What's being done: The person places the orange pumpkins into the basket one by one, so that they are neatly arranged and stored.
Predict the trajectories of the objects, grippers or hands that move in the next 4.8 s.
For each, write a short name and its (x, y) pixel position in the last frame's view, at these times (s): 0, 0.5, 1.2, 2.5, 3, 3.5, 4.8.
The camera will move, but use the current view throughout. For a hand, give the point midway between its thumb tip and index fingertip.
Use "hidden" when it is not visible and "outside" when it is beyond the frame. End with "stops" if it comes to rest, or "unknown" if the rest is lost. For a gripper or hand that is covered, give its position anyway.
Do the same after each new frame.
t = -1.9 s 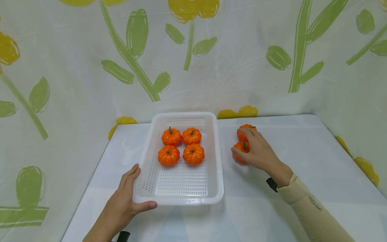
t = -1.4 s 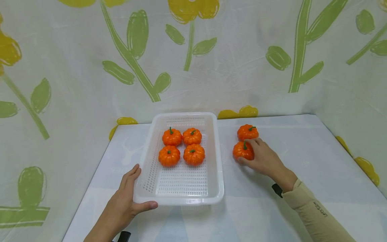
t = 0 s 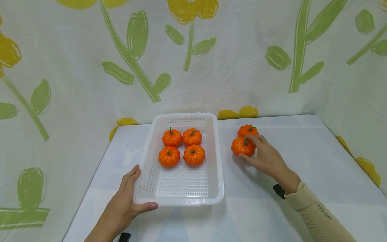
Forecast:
small orange pumpkin: (243, 147) (240, 138) (218, 134) (163, 149) (158, 168) (159, 178) (163, 184)
right hand: (242, 147) (237, 139) (216, 135) (159, 149) (154, 169) (155, 178) (154, 177)

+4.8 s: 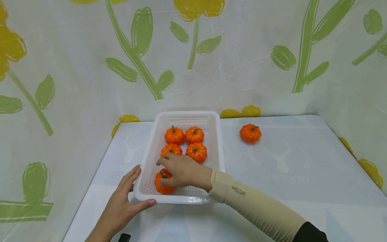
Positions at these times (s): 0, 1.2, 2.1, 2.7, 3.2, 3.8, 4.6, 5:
right hand: (157, 175) (193, 136) (227, 130) (243, 131) (254, 130) (250, 130) (250, 135) (250, 136)

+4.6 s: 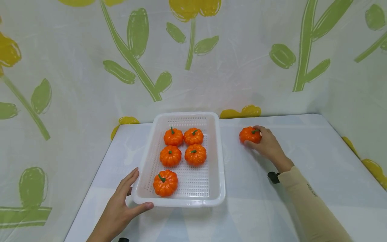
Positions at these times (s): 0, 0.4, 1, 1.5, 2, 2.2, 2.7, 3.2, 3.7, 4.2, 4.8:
small orange pumpkin: (250, 136) (250, 138) (248, 137) (245, 134) (242, 128) (241, 127) (229, 131) (218, 141) (209, 155) (204, 163) (202, 172)
right hand: (249, 135) (249, 137) (248, 136) (244, 134) (241, 128) (239, 127) (228, 132) (216, 143) (207, 156) (202, 165) (198, 175)

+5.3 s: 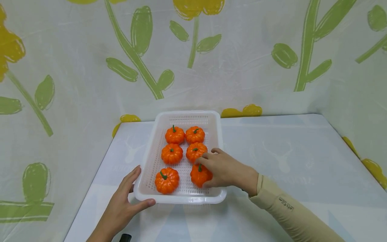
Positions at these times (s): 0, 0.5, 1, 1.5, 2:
right hand: (198, 177) (198, 177) (196, 176) (202, 164) (258, 144)

